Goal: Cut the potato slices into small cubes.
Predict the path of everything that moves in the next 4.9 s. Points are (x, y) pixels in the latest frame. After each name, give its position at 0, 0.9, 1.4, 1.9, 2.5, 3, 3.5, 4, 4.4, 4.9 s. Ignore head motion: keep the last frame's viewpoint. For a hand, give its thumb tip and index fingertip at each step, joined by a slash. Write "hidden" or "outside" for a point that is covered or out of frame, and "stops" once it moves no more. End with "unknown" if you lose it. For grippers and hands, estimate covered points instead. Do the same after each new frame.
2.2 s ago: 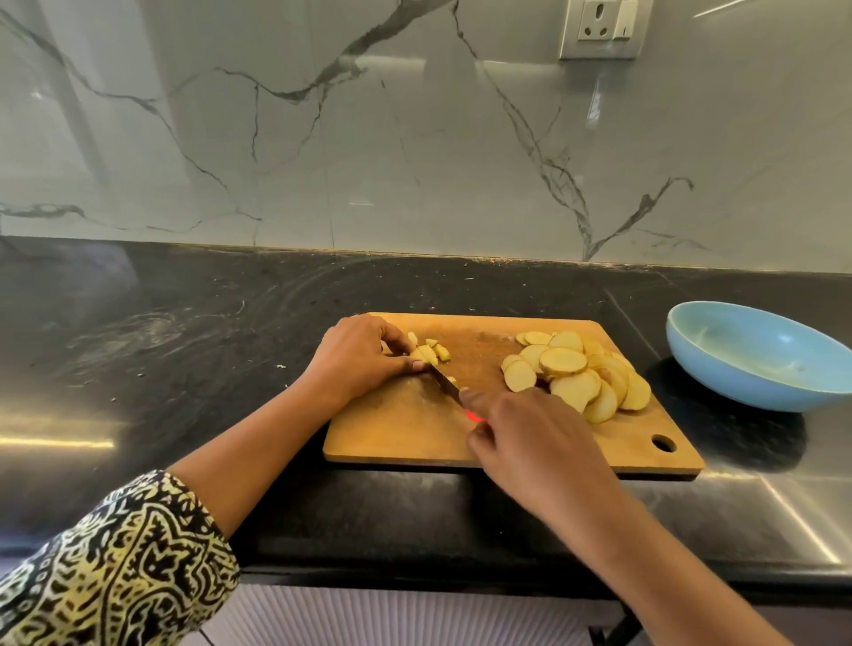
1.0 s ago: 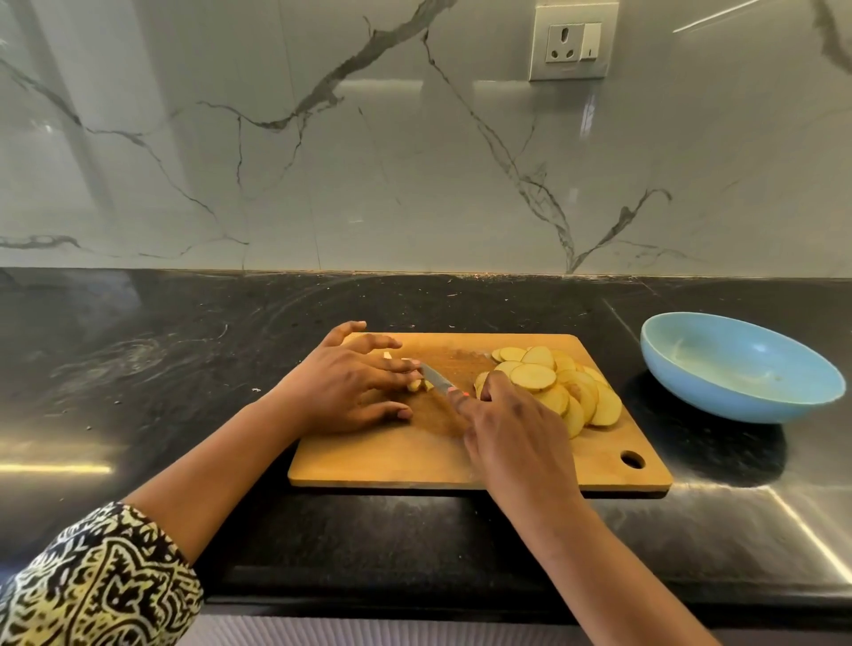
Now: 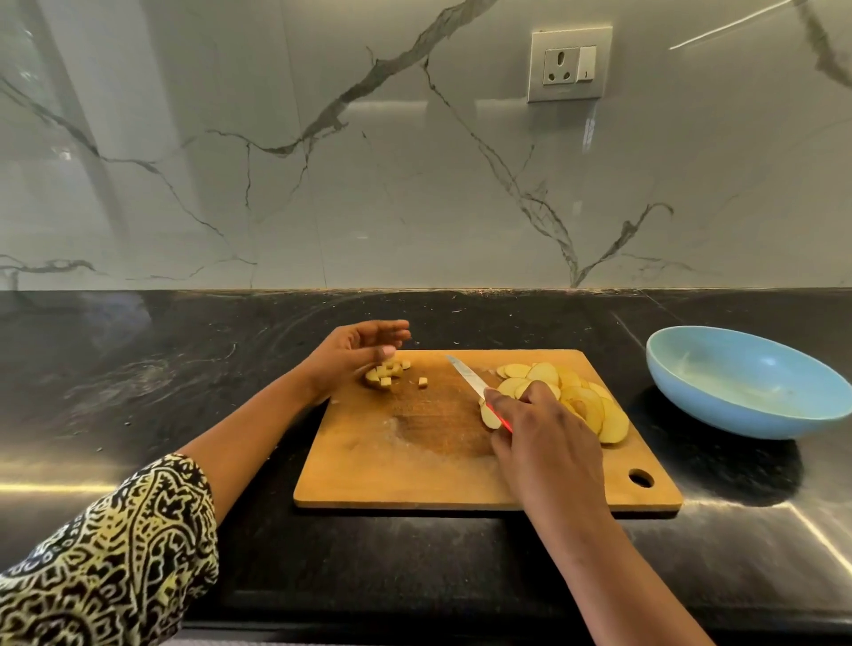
red-handled knife: (486, 396) (491, 392) (490, 390) (519, 370) (578, 370) (485, 400) (472, 440) (462, 427) (494, 458) (475, 444)
round potato slice: (491, 414) (491, 414) (491, 414) (491, 414) (497, 407) (425, 427) stops
left hand: (390, 351)/(407, 328) (366, 346)/(389, 329) (357, 379)/(374, 353) (371, 369)/(381, 325) (507, 417)/(503, 383) (423, 417)/(439, 395) (419, 438)/(430, 424) (415, 431)/(430, 420) (420, 431)/(426, 423) (417, 434)/(429, 431)
right hand: (484, 413)/(483, 360) (492, 410)/(493, 355) (491, 411)/(493, 354) (527, 402)/(528, 347) (584, 403)/(589, 351) (495, 440)/(488, 388) (475, 441)/(461, 397) (456, 425)/(453, 412) (499, 454)/(485, 441) (476, 433)/(456, 399)

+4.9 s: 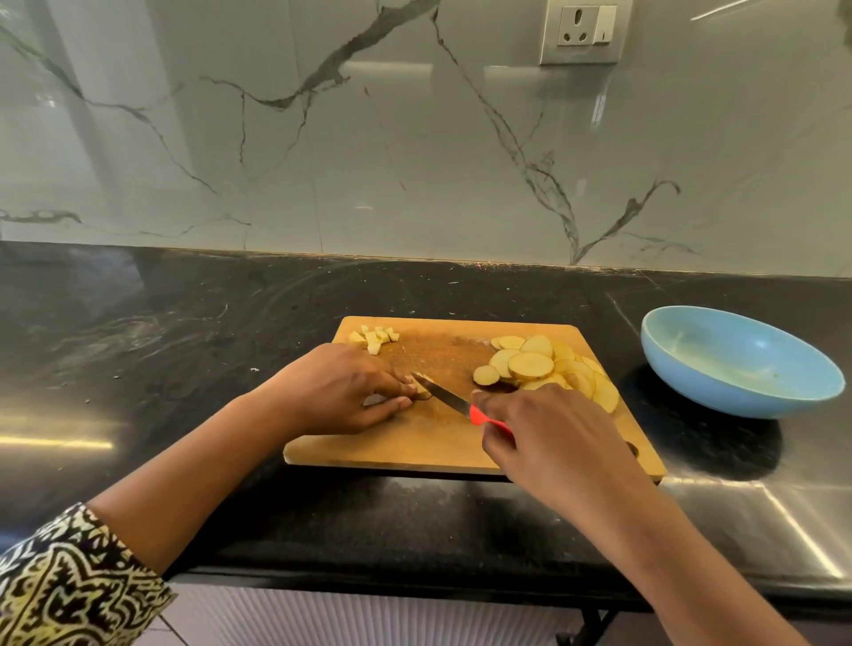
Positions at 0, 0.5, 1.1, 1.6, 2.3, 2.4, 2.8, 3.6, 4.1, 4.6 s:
red-handled knife: (466, 409) (465, 427) (448, 413) (469, 395) (480, 401) (472, 406) (459, 403) (451, 407) (417, 396) (473, 355)
round potato slice: (418, 388) (420, 384) (419, 384) (420, 386) (424, 381) (421, 376) (412, 375) (410, 372) (411, 373) hidden
left hand: (409, 398)/(421, 396) (400, 409)/(424, 392) (394, 406)/(419, 392) (397, 389)/(418, 361) (427, 381)/(426, 365) (431, 377)/(426, 361) (416, 375)/(411, 351) (413, 373)/(409, 354) (404, 370)/(397, 362) (420, 384)/(439, 372)
right hand: (468, 398)/(450, 365) (465, 430)/(449, 382) (448, 410)/(434, 381) (470, 433)/(471, 391) (478, 401)/(475, 363) (471, 402)/(465, 382) (458, 394)/(452, 372) (452, 404)/(447, 387) (409, 410)/(415, 409) (473, 372)/(482, 331)

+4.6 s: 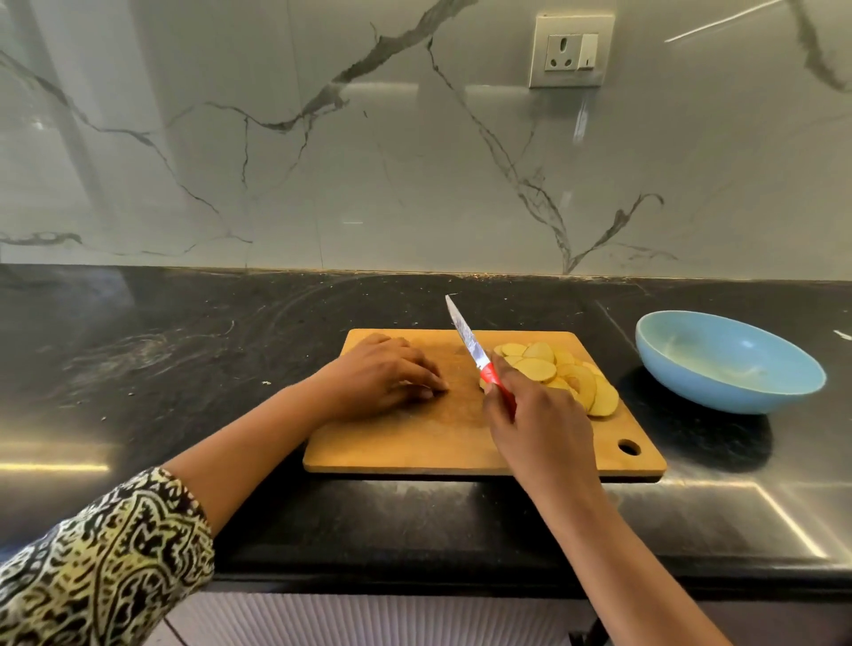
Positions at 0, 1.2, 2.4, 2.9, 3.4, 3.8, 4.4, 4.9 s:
red-handled knife: (482, 361) (543, 352) (469, 397) (486, 408) (484, 402) (472, 413) (477, 370) (474, 400)
small round potato slice: hidden (473, 378) (426, 387) stops
left hand: (429, 392)/(446, 379) (488, 376)/(487, 370) (427, 391)/(429, 384) (425, 395)/(429, 399) stops
right hand: (482, 377)/(489, 338) (540, 374)/(546, 341) (470, 395)/(455, 364) (494, 404)/(477, 393) (486, 397)/(467, 363) (473, 409)/(450, 369) (472, 389)/(473, 361) (476, 403)/(460, 355)

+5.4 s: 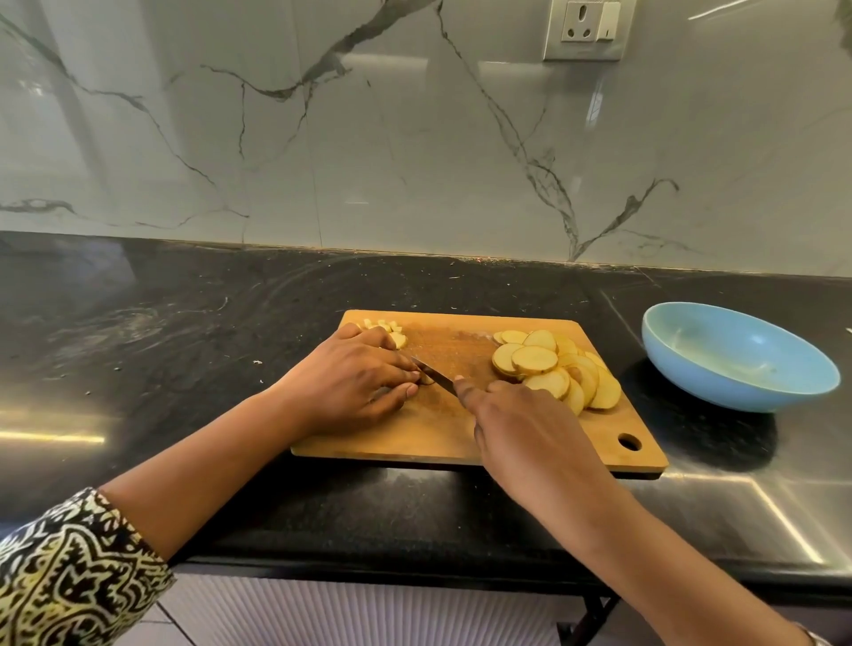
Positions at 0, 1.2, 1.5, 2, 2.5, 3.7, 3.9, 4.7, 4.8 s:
red-handled knife: (454, 388) (510, 420) (507, 421) (466, 391) (453, 386) (491, 377) (497, 376) (591, 345) (593, 346)
left hand: (414, 384)/(424, 381) (420, 378)/(435, 360) (424, 374)/(438, 366) (415, 362)/(413, 342) (422, 359)/(420, 349) (424, 351)/(433, 344) (411, 334)/(417, 326) (514, 333)/(516, 324) (517, 333)/(519, 330)
right hand: (465, 397)/(445, 340) (513, 419)/(494, 363) (509, 418)/(493, 362) (467, 390)/(457, 347) (455, 388)/(444, 356) (488, 389)/(490, 338) (496, 388)/(498, 337) (587, 361)/(598, 308) (589, 361)/(599, 309)

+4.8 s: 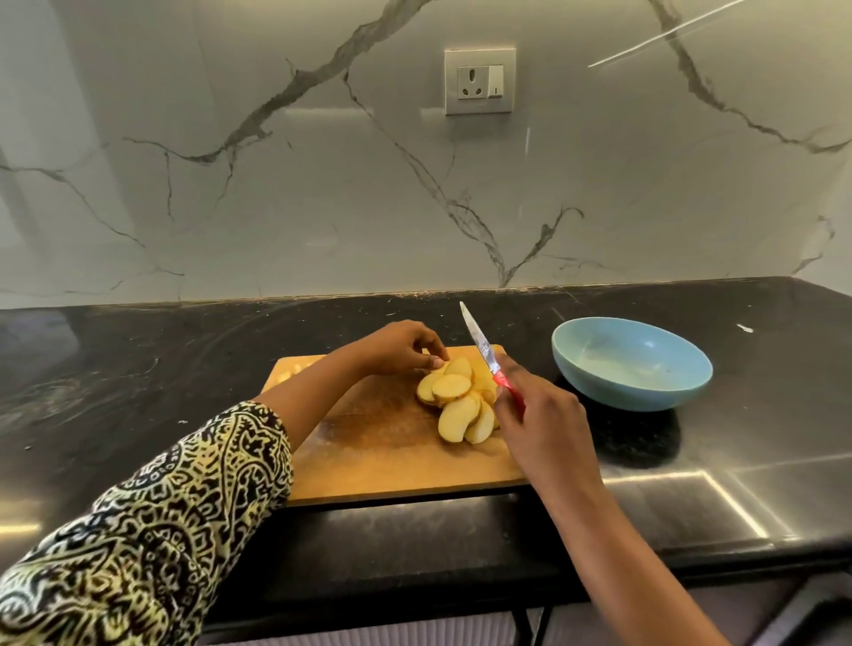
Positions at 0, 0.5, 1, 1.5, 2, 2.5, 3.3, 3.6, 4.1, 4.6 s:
red-handled knife: (495, 369) (485, 371) (401, 419) (389, 434) (422, 451) (394, 430) (407, 438) (385, 434) (394, 466) (376, 446)
round potato slice: (437, 361) (410, 353) (356, 416) (361, 416) (363, 415) (357, 417) stops
left hand: (442, 362)/(446, 359) (409, 348)/(410, 337) (338, 390)/(352, 374) (350, 427)/(364, 415) (347, 426)/(360, 415) (346, 431)/(358, 426) (330, 437)/(351, 417) (329, 439)/(350, 422) (332, 442)/(351, 425) (329, 435)/(348, 424)
right hand: (493, 383)/(497, 334) (483, 389)/(485, 343) (397, 425)/(390, 366) (386, 432)/(371, 397) (427, 445)/(396, 423) (393, 434)/(373, 401) (408, 436)/(383, 404) (383, 437)/(363, 404) (392, 467)/(367, 415) (372, 445)/(355, 405)

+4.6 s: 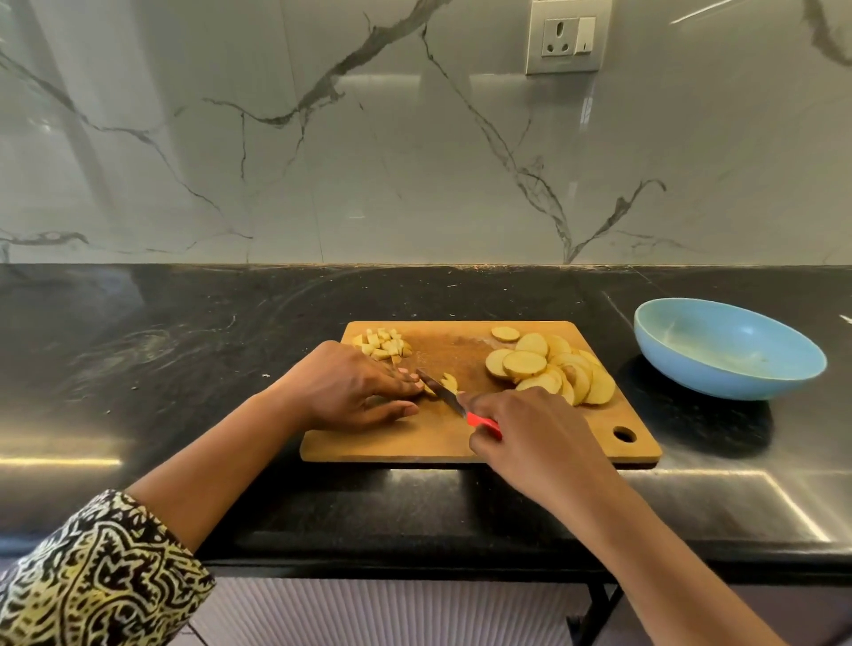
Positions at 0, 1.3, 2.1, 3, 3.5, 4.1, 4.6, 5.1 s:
red-handled knife: (462, 412) (470, 424) (503, 380) (494, 404) (467, 398) (460, 398) (457, 395) (436, 382)
round potato slice: (437, 385) (443, 394) (451, 393) (423, 372) stops
left hand: (415, 397)/(426, 389) (421, 393)/(423, 389) (438, 397)/(461, 370) (420, 380)/(418, 342) (403, 379)/(404, 369) (415, 377)/(413, 362) stops
right hand: (459, 411)/(440, 370) (480, 419)/(463, 401) (504, 390)/(501, 356) (488, 401)/(481, 379) (459, 395)/(454, 373) (451, 396)/(449, 374) (447, 394)/(439, 356) (429, 402)/(429, 390)

